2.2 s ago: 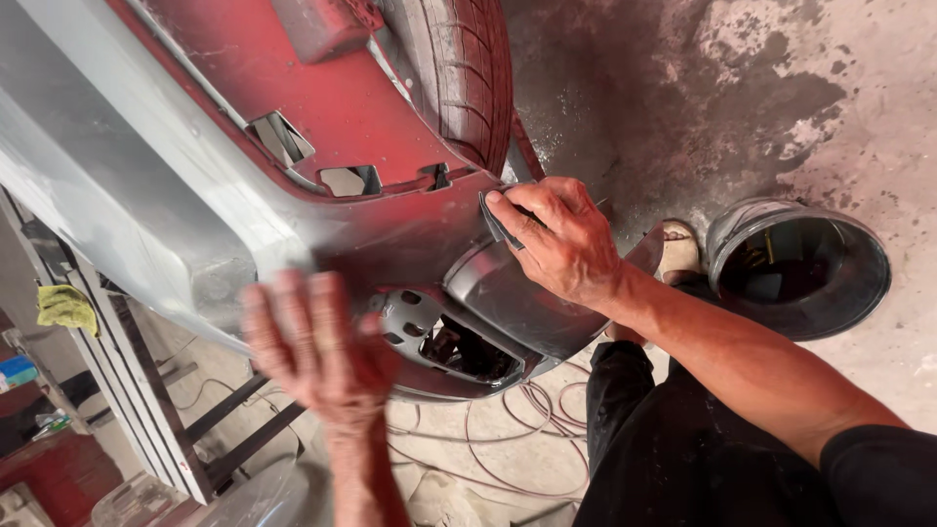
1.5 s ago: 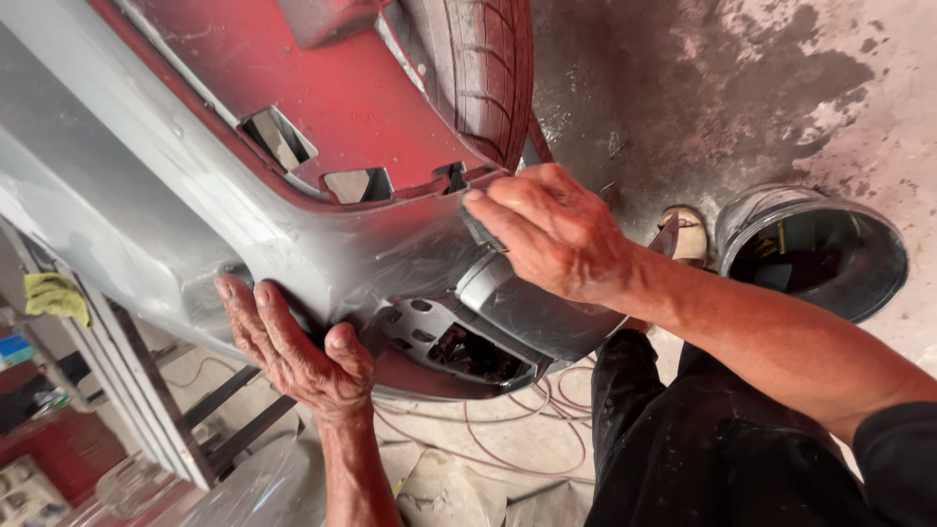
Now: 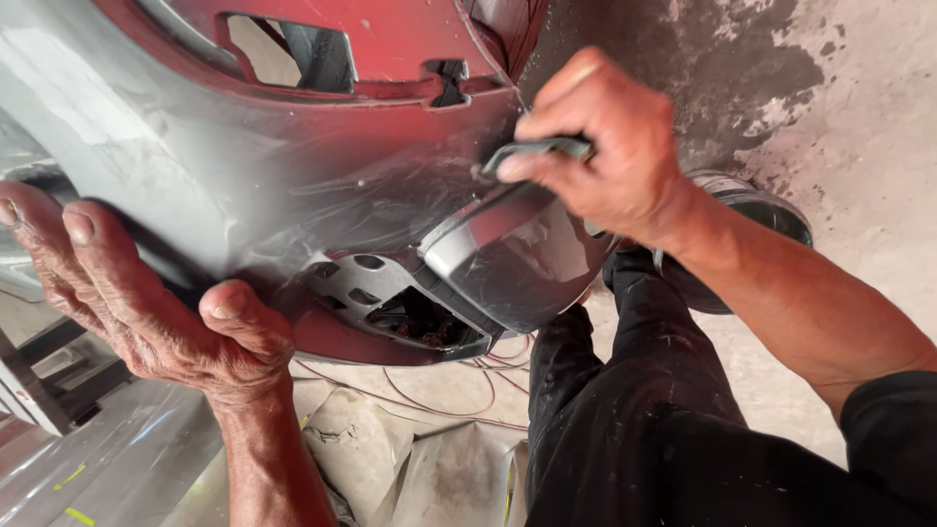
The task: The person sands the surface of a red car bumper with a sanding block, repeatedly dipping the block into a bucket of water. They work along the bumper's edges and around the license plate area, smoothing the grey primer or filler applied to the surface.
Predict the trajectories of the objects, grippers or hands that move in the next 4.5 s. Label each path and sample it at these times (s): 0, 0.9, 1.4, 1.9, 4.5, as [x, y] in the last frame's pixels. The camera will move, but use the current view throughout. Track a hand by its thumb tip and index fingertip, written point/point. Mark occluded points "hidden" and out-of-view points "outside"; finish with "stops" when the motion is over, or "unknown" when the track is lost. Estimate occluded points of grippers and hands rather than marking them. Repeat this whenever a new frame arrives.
folded grey and yellow sandpaper: [536, 152] [509, 196] [444, 206] [477, 206] [547, 307]
left hand: [218, 297]/[79, 212] [211, 303]/[66, 212] [218, 284]/[96, 185] [222, 276]/[105, 173] unknown
right hand: [505, 174]/[535, 129] [471, 191]/[491, 169] [446, 222]/[446, 215] [438, 207]/[462, 178] [506, 259]/[536, 271]

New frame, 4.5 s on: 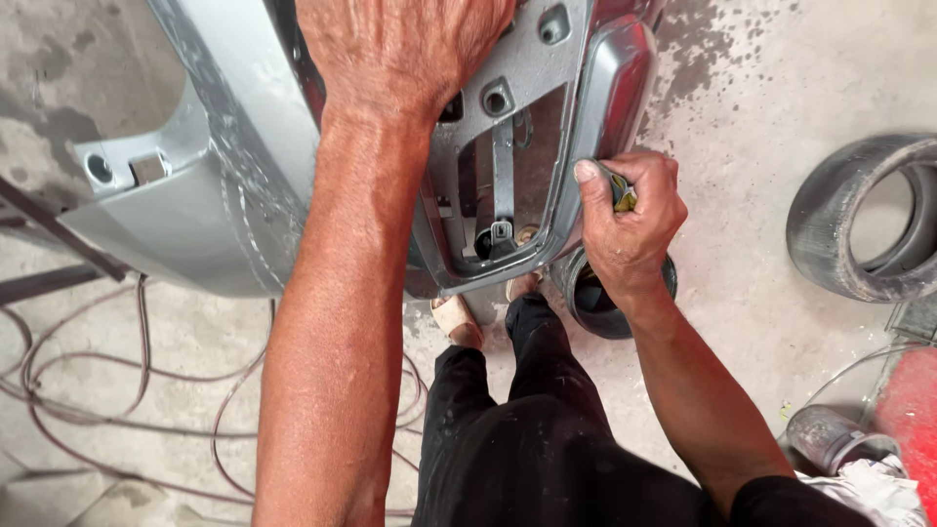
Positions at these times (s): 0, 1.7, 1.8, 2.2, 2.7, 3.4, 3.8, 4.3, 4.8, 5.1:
folded grey and yellow sandpaper: [616, 187] [625, 126] [623, 134] [623, 92] [623, 283] [657, 301] [634, 288] [619, 188] [565, 207] [580, 165]
right hand: [588, 137]/[614, 150] [602, 96]/[617, 116] [599, 104]/[620, 118] [618, 69]/[633, 92] [628, 262]/[631, 259] [657, 284]/[656, 280] [630, 276]/[628, 268] [608, 194]/[629, 163] [558, 231]/[582, 181] [571, 191]/[599, 131]

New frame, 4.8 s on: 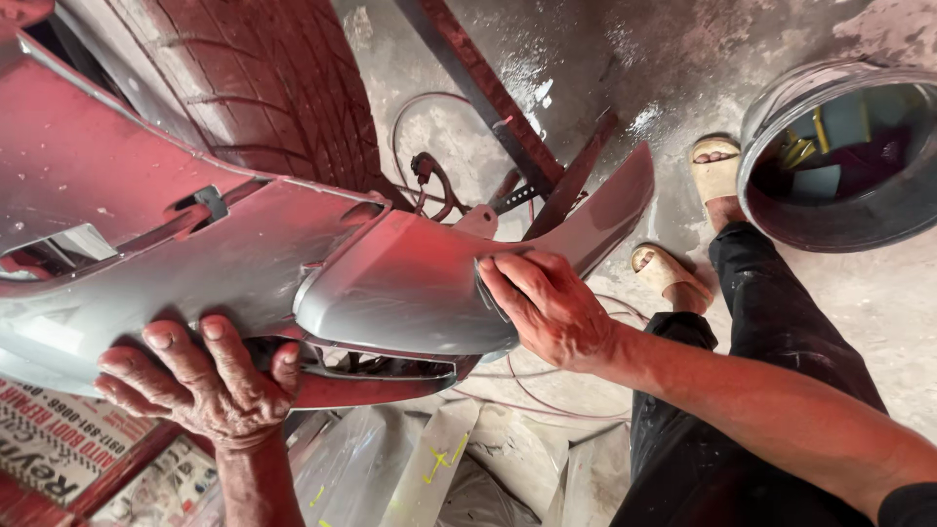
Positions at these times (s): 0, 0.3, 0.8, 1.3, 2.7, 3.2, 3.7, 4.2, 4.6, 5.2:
folded grey and yellow sandpaper: [489, 290] [456, 268] [453, 239] [440, 240] [418, 248] [415, 221] [368, 217] [310, 214] [324, 228] [182, 286]
left hand: [290, 351]/[211, 321] [303, 357]/[223, 324] [322, 354]/[240, 321] [329, 355]/[260, 316] [342, 339]/[282, 297] [338, 337]/[288, 296] [341, 337]/[294, 296] [339, 338]/[292, 297] [340, 337]/[297, 295] [347, 318]/[301, 283]
right hand: [508, 303]/[484, 264] [477, 282]/[445, 234] [495, 260]/[445, 225] [464, 253]/[412, 229] [431, 262]/[381, 245] [450, 229]/[396, 196] [384, 214]/[325, 178] [364, 215]/[291, 184] [363, 234]/[289, 203] [243, 269]/[158, 255]

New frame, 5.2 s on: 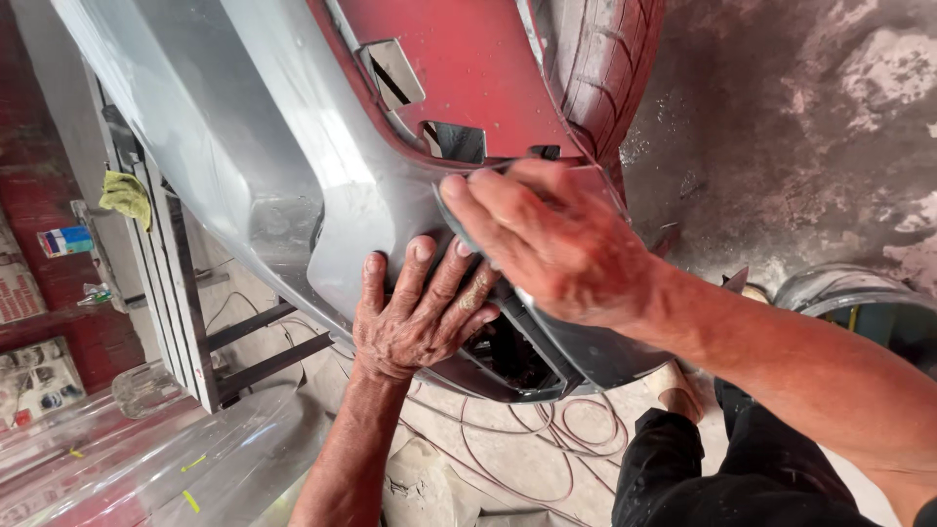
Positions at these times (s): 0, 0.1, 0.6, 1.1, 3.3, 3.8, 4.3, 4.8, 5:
folded grey and yellow sandpaper: [457, 220] [496, 222] [464, 128] [469, 105] hidden [657, 255] [601, 419] [572, 503] [555, 510]
left hand: [499, 306]/[494, 259] [501, 301]/[499, 254] [509, 286]/[509, 240] [516, 278]/[516, 232] [530, 264]/[536, 194] [511, 312]/[443, 233] [534, 419]/[512, 388] [502, 461]/[540, 416] [505, 474]/[546, 426]
right hand: [504, 229]/[471, 187] [504, 215]/[466, 176] [480, 208]/[439, 157] [474, 165]/[419, 114] unknown

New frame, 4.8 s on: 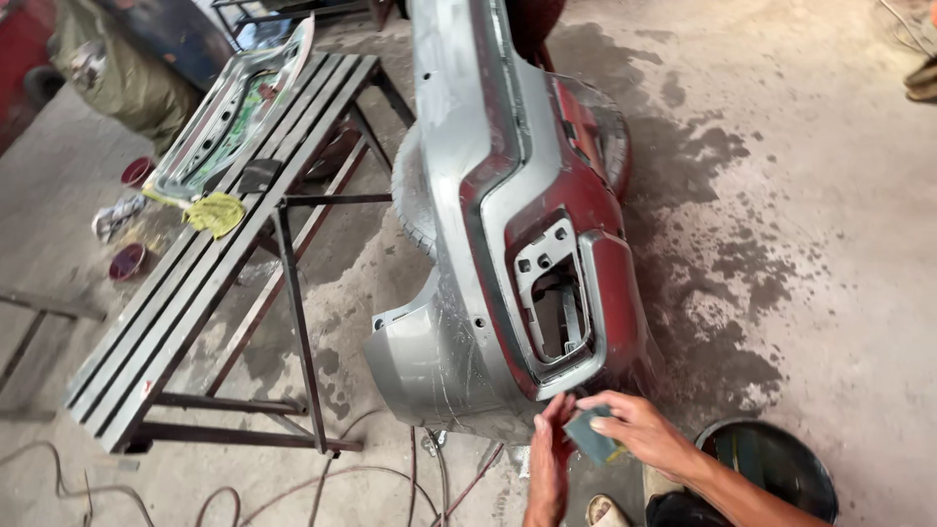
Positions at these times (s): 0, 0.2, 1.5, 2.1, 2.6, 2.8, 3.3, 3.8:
folded grey and yellow sandpaper: [593, 435] [586, 425] [592, 470] [601, 444] [624, 441] [633, 441] [715, 427] [674, 467]
left hand: [536, 412]/[560, 389] [547, 404]/[573, 375] [575, 451]/[575, 439] [587, 447]/[582, 430] [605, 438]/[599, 442] [614, 414]/[611, 418] [524, 345]/[515, 314] [537, 404]/[540, 369]
right hand: [591, 416]/[575, 399] [578, 408]/[563, 383] [592, 503]/[580, 435] [608, 461]/[608, 410] [639, 432]/[631, 405] [661, 444]/[624, 387] [721, 426]/[698, 395] [658, 442]/[666, 440]

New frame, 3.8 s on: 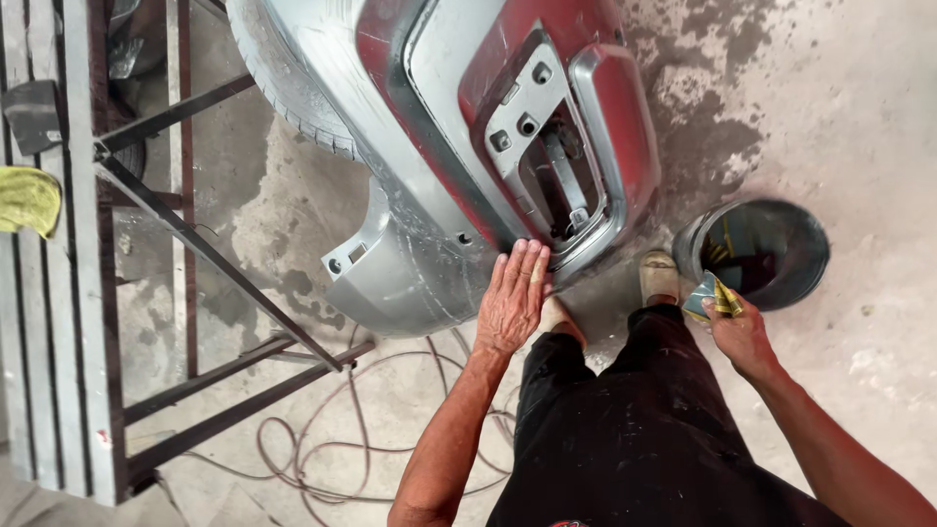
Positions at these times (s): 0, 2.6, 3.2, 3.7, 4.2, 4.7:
folded grey and yellow sandpaper: [712, 299] [620, 346] [652, 335] [643, 309] [628, 264] [595, 167]
black water bucket: [757, 255] [676, 331] [653, 327] stops
right hand: [691, 279]/[696, 271] [631, 340]/[635, 339] [650, 335]/[652, 326] unknown

